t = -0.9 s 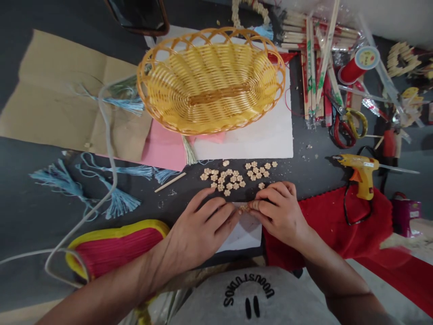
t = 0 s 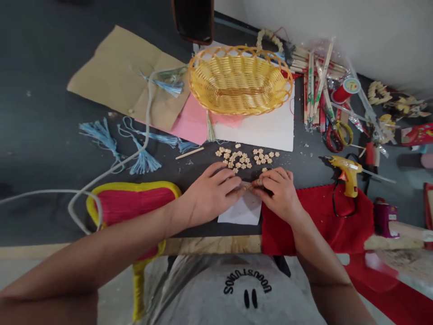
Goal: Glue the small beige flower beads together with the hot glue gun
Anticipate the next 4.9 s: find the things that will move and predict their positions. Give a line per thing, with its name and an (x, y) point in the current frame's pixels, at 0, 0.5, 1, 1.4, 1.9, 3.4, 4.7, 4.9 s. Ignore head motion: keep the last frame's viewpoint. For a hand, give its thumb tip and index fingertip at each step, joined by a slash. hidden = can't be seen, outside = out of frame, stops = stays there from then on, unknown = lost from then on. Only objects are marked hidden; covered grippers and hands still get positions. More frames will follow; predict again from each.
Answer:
left hand: (237, 192)/(245, 189) (240, 194)/(244, 190) (237, 193)/(244, 190) (235, 192)/(244, 190) (236, 192)/(244, 190) (228, 197)/(230, 200) (237, 195)/(241, 192) (234, 195)/(244, 194)
right hand: (254, 187)/(254, 187) (255, 187)/(254, 185) (256, 187)/(254, 185) (256, 188)/(256, 186) (269, 176)/(265, 171) (250, 187)/(250, 190) (253, 187)/(250, 187) (266, 183)/(260, 184)

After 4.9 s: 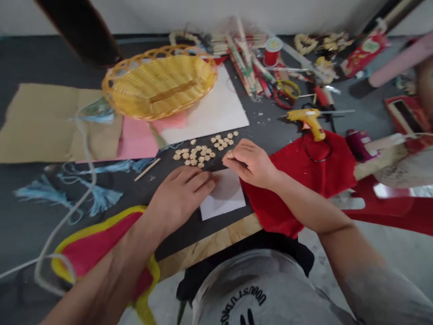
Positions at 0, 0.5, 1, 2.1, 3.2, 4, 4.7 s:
yellow hot glue gun: (308, 119) (308, 119) (308, 119) (308, 119) (354, 75) (292, 147) (265, 161)
left hand: (205, 187)/(218, 183) (198, 188)/(221, 182) (195, 187)/(217, 178) (194, 187)/(218, 180) (201, 188)/(219, 180) (218, 197)/(219, 180) (212, 192)/(219, 180)
right hand: (226, 160)/(226, 165) (316, 126)/(303, 120) (327, 142)/(315, 136) (333, 135)/(325, 130) (353, 102)/(358, 89) (299, 161)/(295, 161) (268, 169)/(262, 169)

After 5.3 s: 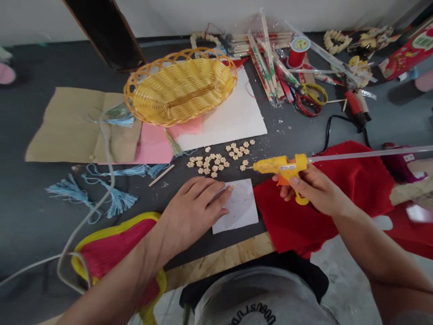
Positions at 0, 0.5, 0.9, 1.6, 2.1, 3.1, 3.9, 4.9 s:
yellow hot glue gun: (285, 169) (303, 151) (297, 147) (301, 148) stops
left hand: (226, 205)/(231, 192) (225, 205)/(231, 192) (225, 206)/(232, 192) (224, 205)/(230, 193) (214, 202)/(228, 192) (218, 207)/(225, 200) (220, 214)/(227, 204) (220, 214)/(226, 203)
right hand: (290, 176)/(281, 177) (312, 155)/(303, 152) (294, 170)/(290, 161) (246, 186)/(242, 188) (242, 198)/(233, 195) (242, 194)/(238, 197) (238, 191)/(235, 188) (234, 190)/(236, 191)

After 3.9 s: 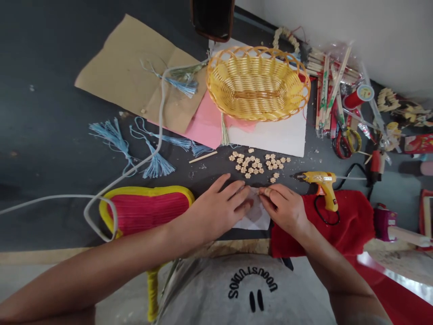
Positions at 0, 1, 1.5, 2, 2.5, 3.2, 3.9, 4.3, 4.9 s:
left hand: (242, 211)/(249, 204) (242, 211)/(249, 203) (246, 205)/(252, 199) (243, 202)/(257, 196) (241, 199)/(256, 196) (242, 199)/(256, 195) (244, 199)/(256, 194) (243, 199)/(257, 194) (246, 199)/(253, 197)
right hand: (262, 197)/(259, 193) (261, 196)/(259, 196) (263, 195)/(257, 193) (283, 189)/(276, 185) (289, 188)/(280, 185) (288, 185)/(282, 182) (292, 177)/(287, 174) (286, 167)/(284, 167) (267, 192)/(267, 193)

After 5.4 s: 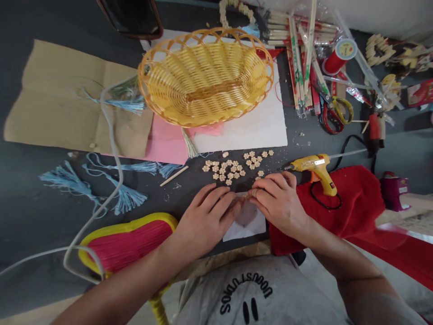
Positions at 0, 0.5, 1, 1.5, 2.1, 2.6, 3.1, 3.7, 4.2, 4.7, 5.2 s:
left hand: (232, 209)/(240, 203) (231, 209)/(241, 203) (230, 209)/(242, 202) (229, 208)/(242, 203) (231, 209)/(243, 202) (231, 211)/(239, 205) (234, 217)/(236, 211) (233, 222)/(238, 214) (233, 222)/(238, 214) (232, 221)/(234, 216) (234, 219)/(237, 213)
right hand: (251, 196)/(253, 197) (252, 199)/(253, 193) (255, 196)/(254, 198) (254, 197)/(254, 198) (264, 182)/(259, 174) (248, 197)/(248, 199) (248, 199)/(248, 199) (249, 199)/(250, 200) (249, 199)/(250, 201) (249, 199)/(251, 201) (251, 199)/(250, 197)

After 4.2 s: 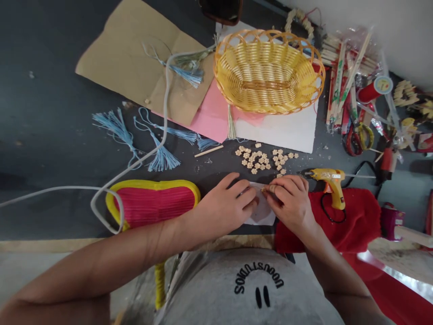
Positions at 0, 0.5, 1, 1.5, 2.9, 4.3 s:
left hand: (249, 207)/(254, 202) (250, 205)/(251, 202) (252, 205)/(254, 200) (250, 205)/(254, 201) (253, 201)/(260, 194) (248, 196)/(262, 193)
right hand: (266, 191)/(267, 193) (267, 191)/(268, 194) (268, 191)/(267, 190) (268, 191)/(264, 187) (269, 191)/(265, 189) (336, 191)/(336, 186)

